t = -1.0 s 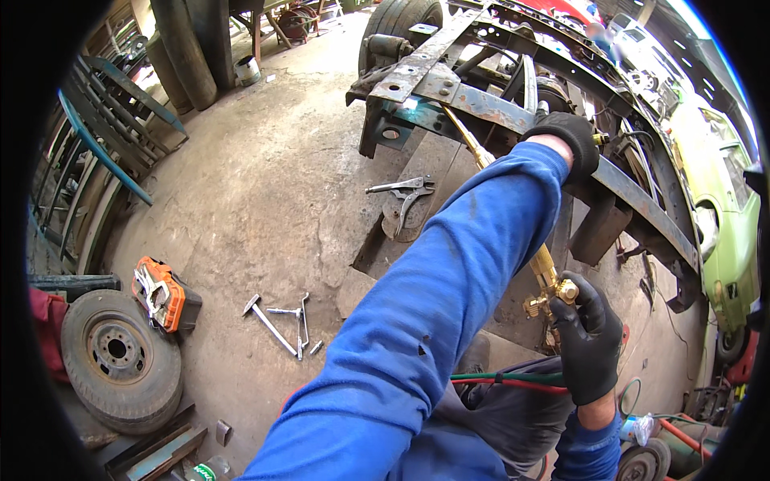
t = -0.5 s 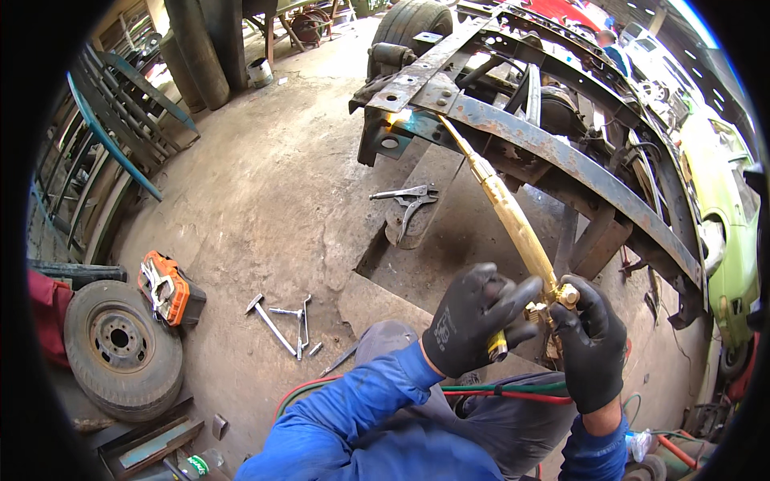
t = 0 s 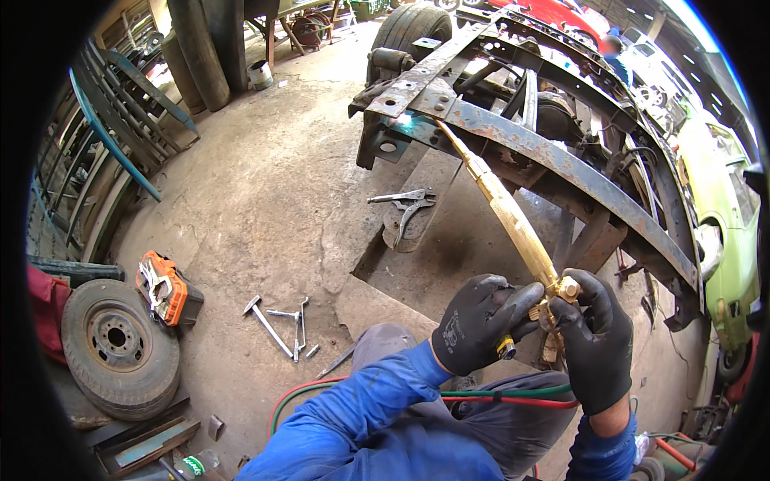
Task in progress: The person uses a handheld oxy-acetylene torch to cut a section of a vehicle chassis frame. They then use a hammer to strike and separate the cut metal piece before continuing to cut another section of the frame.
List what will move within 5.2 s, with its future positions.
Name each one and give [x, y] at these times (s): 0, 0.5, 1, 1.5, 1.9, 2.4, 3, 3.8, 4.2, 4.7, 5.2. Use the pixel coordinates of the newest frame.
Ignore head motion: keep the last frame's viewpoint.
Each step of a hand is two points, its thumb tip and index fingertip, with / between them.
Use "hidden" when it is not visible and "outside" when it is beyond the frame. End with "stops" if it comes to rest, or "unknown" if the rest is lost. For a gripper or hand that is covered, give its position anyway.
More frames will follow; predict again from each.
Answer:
brass oxy-acetylene cutting torch: [525, 238] [527, 234] [528, 231] [536, 267] [509, 330] [474, 275] [459, 285] [452, 284] stops
small yellow lighter: [505, 346] [510, 342] [513, 338] [455, 295] hidden hidden hidden hidden hidden hidden hidden
left hand: [529, 329]/[538, 289] [536, 324]/[539, 284] [540, 323]/[542, 279] [519, 277]/[508, 220] [586, 137]/[591, 123] [570, 143]/[578, 129] [556, 145]/[567, 130] [548, 130]/[557, 114] [547, 137]/[557, 123] [550, 157]/[562, 144] [551, 143]/[559, 137]
right hand: [555, 308]/[568, 278] [564, 305]/[580, 274] [570, 299]/[582, 270] [575, 350]/[589, 320] [525, 373]/[532, 356] [482, 304]/[479, 295] [464, 315]/[461, 306] [457, 319]/[450, 307] [457, 317]/[450, 303] [460, 313]/[452, 301] [462, 313]/[452, 302]

